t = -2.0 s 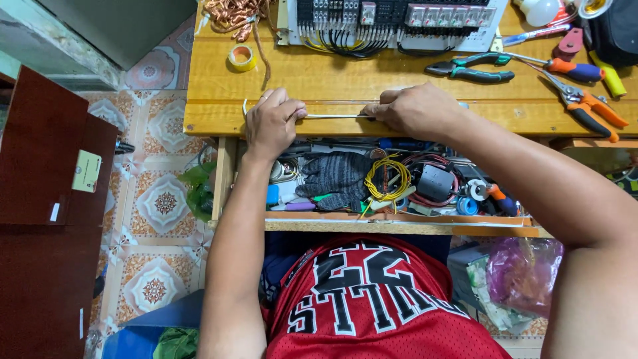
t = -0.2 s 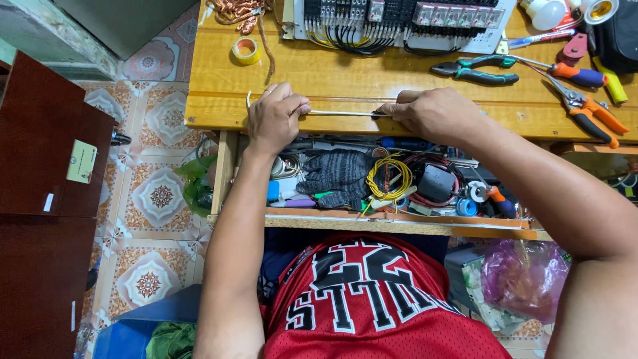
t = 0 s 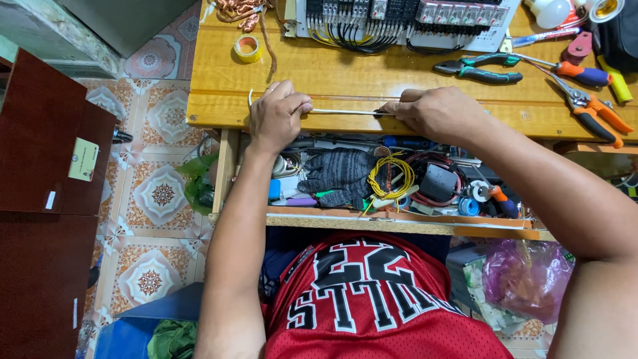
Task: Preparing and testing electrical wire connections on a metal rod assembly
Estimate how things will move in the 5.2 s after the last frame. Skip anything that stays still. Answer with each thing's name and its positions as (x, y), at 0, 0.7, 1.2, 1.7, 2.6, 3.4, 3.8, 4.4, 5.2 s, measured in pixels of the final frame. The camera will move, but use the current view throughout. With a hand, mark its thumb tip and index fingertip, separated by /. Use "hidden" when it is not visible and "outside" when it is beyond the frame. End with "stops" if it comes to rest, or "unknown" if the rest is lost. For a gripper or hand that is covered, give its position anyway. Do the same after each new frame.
white insulated wire: (327, 112) (330, 113) (332, 110) (330, 105) (350, 111) (354, 112) stops
silver utility knife: (431, 112) (439, 115) (441, 109) (415, 107) (441, 112) (447, 110) (445, 109) (446, 106) (447, 114)
left hand: (312, 102)/(307, 108) (312, 103)/(306, 108) (312, 103)/(306, 106) (315, 104)/(314, 95) (349, 105)/(345, 109) (347, 107)/(343, 116) stops
right hand: (400, 117)/(397, 117) (407, 116)/(398, 111) (410, 115)/(398, 111) (404, 114)/(405, 96) (415, 107)/(416, 102) (403, 111)/(400, 113) (403, 113)/(401, 115) (407, 110)/(395, 112) (407, 114)/(404, 115)

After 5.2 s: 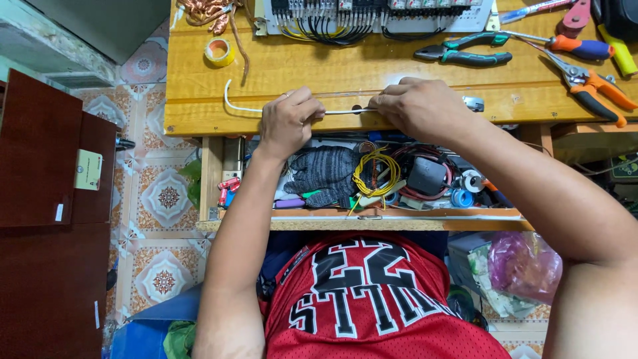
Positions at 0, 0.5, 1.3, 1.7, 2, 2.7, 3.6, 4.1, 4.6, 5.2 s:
silver utility knife: (425, 107) (425, 106) (429, 108) (435, 108) (439, 109) (448, 112) (445, 112) (447, 111) (450, 110) (460, 110)
right hand: (382, 111)/(381, 111) (381, 111)/(377, 113) (389, 112)/(381, 113) (396, 112)/(388, 113) (401, 110)/(391, 111) (405, 113)/(400, 107) (401, 111)/(397, 112) (404, 111)/(398, 112) (407, 111)/(401, 112) (416, 110)/(412, 112)

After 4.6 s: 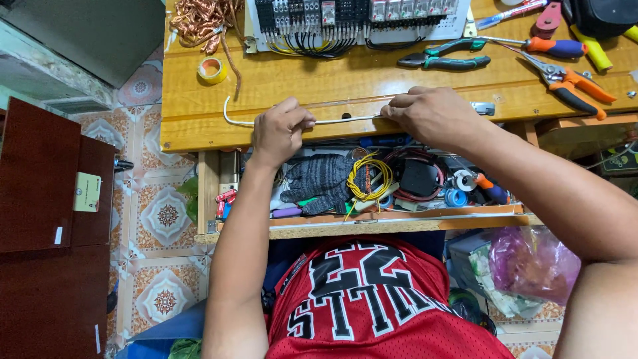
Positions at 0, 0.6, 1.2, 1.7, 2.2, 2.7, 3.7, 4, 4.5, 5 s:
silver utility knife: (436, 113) (445, 113) (455, 114) (465, 111) (469, 108) (489, 101) (477, 103) (480, 99) (490, 99) (493, 107)
right hand: (394, 116)/(389, 117) (403, 115)/(400, 117) (414, 115)/(411, 116) (423, 114)/(418, 116) (429, 112)/(418, 112) (442, 105)/(438, 107) (434, 110)/(425, 111) (435, 110)/(426, 111) (444, 111)/(426, 98) (447, 113)/(429, 102)

